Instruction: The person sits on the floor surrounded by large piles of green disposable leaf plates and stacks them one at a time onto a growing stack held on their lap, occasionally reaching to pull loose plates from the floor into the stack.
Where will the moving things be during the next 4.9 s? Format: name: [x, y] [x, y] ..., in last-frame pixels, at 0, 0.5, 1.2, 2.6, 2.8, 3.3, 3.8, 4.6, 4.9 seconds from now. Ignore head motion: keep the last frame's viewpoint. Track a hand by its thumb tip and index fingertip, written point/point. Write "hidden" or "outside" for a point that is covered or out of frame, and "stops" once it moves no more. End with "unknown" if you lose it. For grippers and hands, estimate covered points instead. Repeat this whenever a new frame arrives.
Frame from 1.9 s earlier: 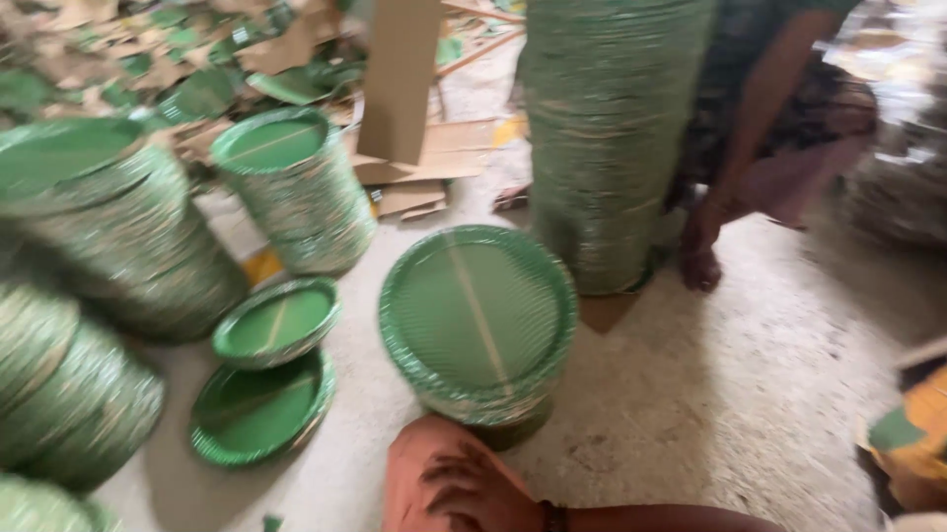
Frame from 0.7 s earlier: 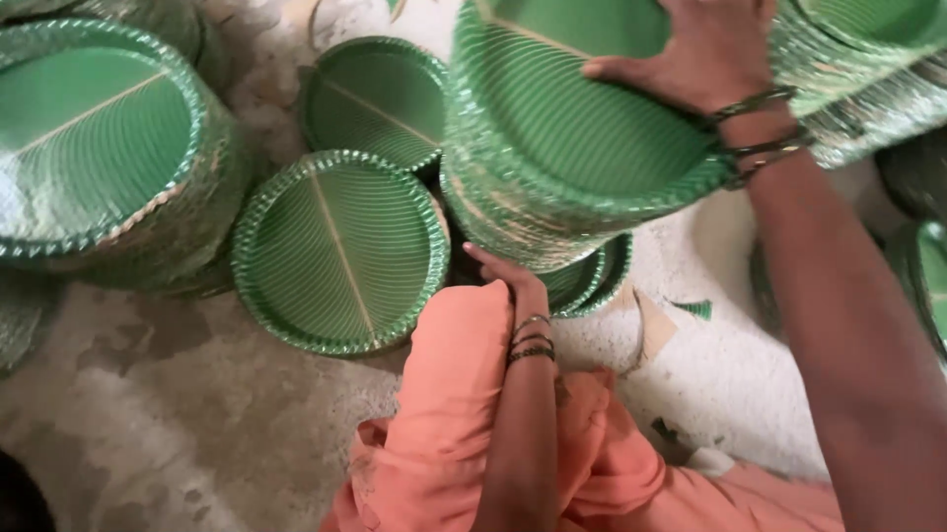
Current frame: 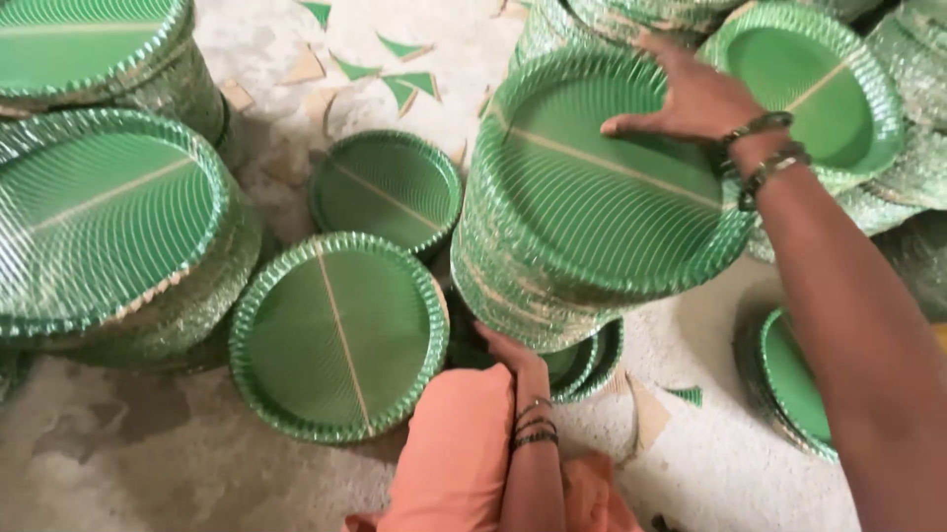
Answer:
tall stack of green leaf plates: [584, 199] [637, 220] [739, 384] [701, 384] [751, 401] [778, 420] [802, 429] [775, 415] [767, 410]
left hand: [478, 324]/[500, 314] [478, 302]/[493, 292] [665, 294]/[619, 242] outside outside outside outside outside outside
right hand: [607, 129]/[646, 32] [691, 143]/[707, 94] [831, 441]/[831, 414] [892, 517]/[869, 487] outside outside outside outside outside

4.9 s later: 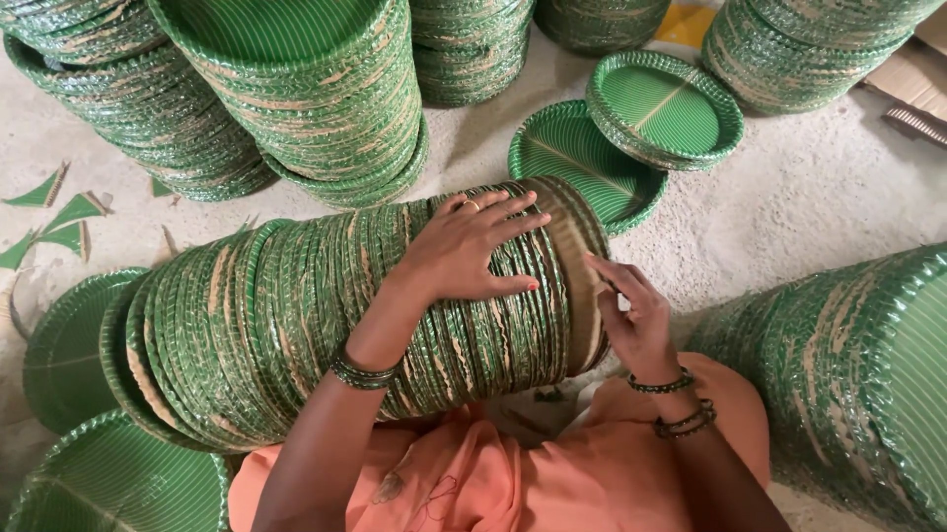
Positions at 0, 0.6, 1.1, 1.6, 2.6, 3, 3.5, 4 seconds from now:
tall stack of green leaf plates: [349, 313] [341, 316] [338, 318] [335, 319] [324, 322] [317, 327] [314, 328] [336, 308]
small bunch of green leaf plates: hidden hidden hidden hidden [569, 261] [570, 269] [764, 83] [765, 173]
left hand: [536, 291]/[545, 215] [536, 291]/[542, 213] [536, 292]/[544, 210] [532, 290]/[530, 210] [529, 293]/[525, 217] [527, 287]/[514, 225] stops
right hand: [601, 290]/[591, 255] [572, 299]/[579, 257] [576, 298]/[576, 268] [564, 299]/[562, 265] [562, 298]/[568, 264] [570, 306]/[636, 226] [711, 170]/[780, 127] [662, 161]/[701, 130]

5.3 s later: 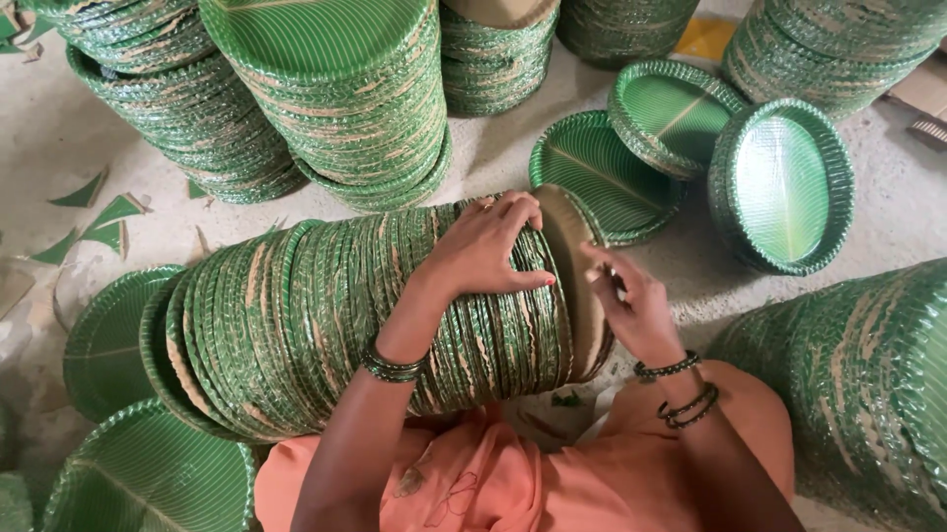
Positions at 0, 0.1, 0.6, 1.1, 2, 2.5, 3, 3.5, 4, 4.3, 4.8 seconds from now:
tall stack of green leaf plates: [363, 318] [362, 317] [358, 314] [357, 315] [351, 320] [349, 319] [342, 319] [326, 320] [332, 322] [342, 315] [351, 313]
small bunch of green leaf plates: hidden hidden hidden hidden hidden [570, 261] [564, 264] [570, 265] [617, 60] [587, 84] [581, 86]
left hand: [545, 285]/[531, 224] [545, 287]/[532, 226] [546, 278]/[542, 214] [546, 278]/[534, 228] [551, 274]/[538, 211] [550, 271]/[539, 208] [548, 269]/[538, 205] [533, 254]/[512, 231] [512, 254]/[511, 230] [526, 252]/[522, 216] [515, 252]/[524, 187]
right hand: [597, 275]/[597, 237] [581, 287]/[583, 249] [566, 299]/[571, 255] [585, 295]/[575, 277] [567, 294]/[565, 274] [567, 298]/[563, 281] [547, 306]/[561, 277] [593, 270]/[643, 196] [628, 114]/[612, 109] [632, 132]/[618, 104] [563, 270]/[559, 244]

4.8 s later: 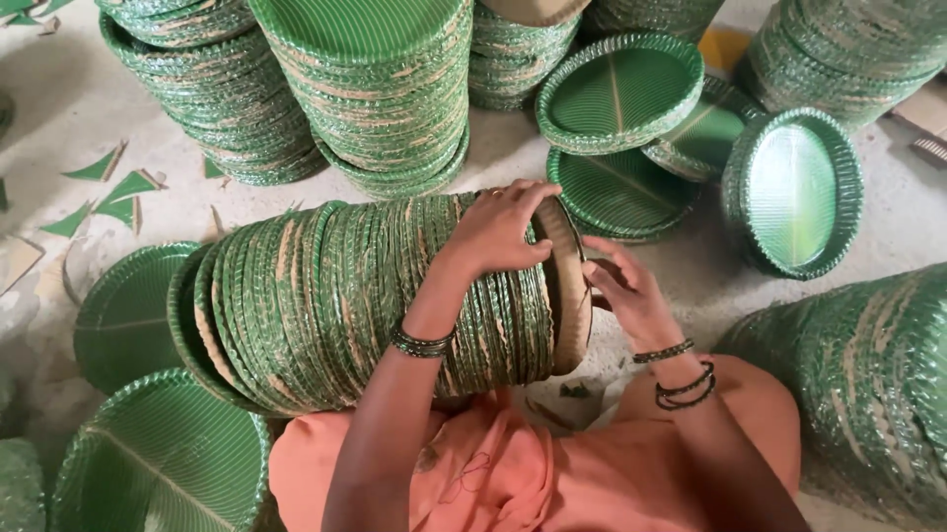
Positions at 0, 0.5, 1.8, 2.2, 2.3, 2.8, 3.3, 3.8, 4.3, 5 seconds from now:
tall stack of green leaf plates: [377, 303] [367, 302] [371, 305] [369, 307] [364, 308] [363, 308] [356, 306] [355, 309] stops
small bunch of green leaf plates: hidden hidden hidden hidden hidden hidden [561, 270] [565, 270] [565, 270] [683, 196]
left hand: [542, 249]/[552, 186] [555, 232]/[554, 201] [564, 242]/[554, 185] [563, 244]/[554, 184] [561, 243]/[552, 185] [561, 241]/[550, 182] [562, 229]/[548, 171] [561, 232]/[546, 173] [548, 226]/[539, 192] [515, 224]/[522, 204]
right hand: [587, 269]/[582, 243] [567, 276]/[586, 233] [574, 284]/[569, 245] [557, 294]/[566, 258] [580, 284]/[576, 256] [565, 288]/[565, 265] [556, 295]/[563, 280] [554, 296]/[563, 273] [578, 288]/[585, 259] [674, 302]/[681, 275]

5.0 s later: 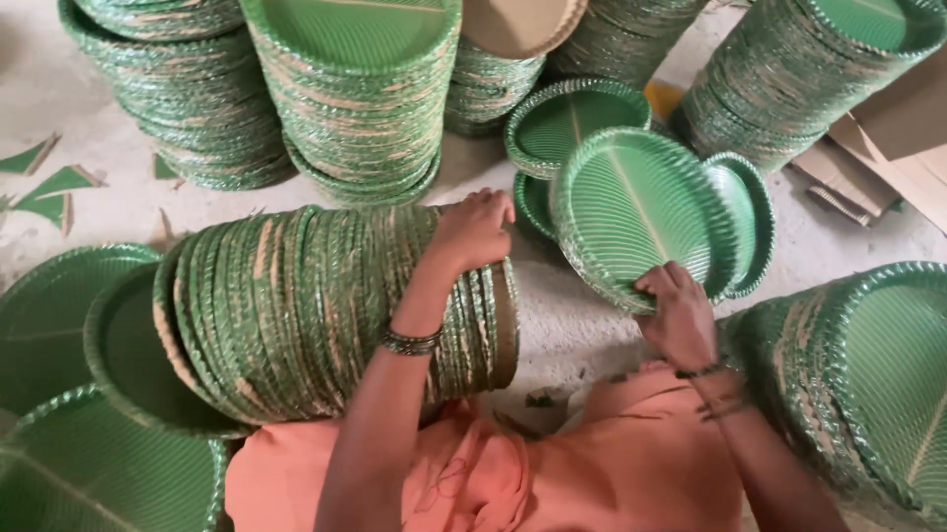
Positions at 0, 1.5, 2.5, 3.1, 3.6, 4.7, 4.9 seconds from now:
tall stack of green leaf plates: [329, 318] [351, 307] [345, 311] stops
small bunch of green leaf plates: [645, 219] [631, 274] stops
left hand: [496, 236]/[503, 218] [501, 224]/[514, 190] [502, 218]/[502, 165] [502, 211]/[502, 159] [483, 246]/[487, 224] stops
right hand: [638, 312]/[645, 287] [552, 286]/[553, 246] [528, 291]/[518, 259] [493, 304]/[500, 262] [519, 290]/[515, 250] [519, 300]/[510, 263] [540, 298]/[521, 259]

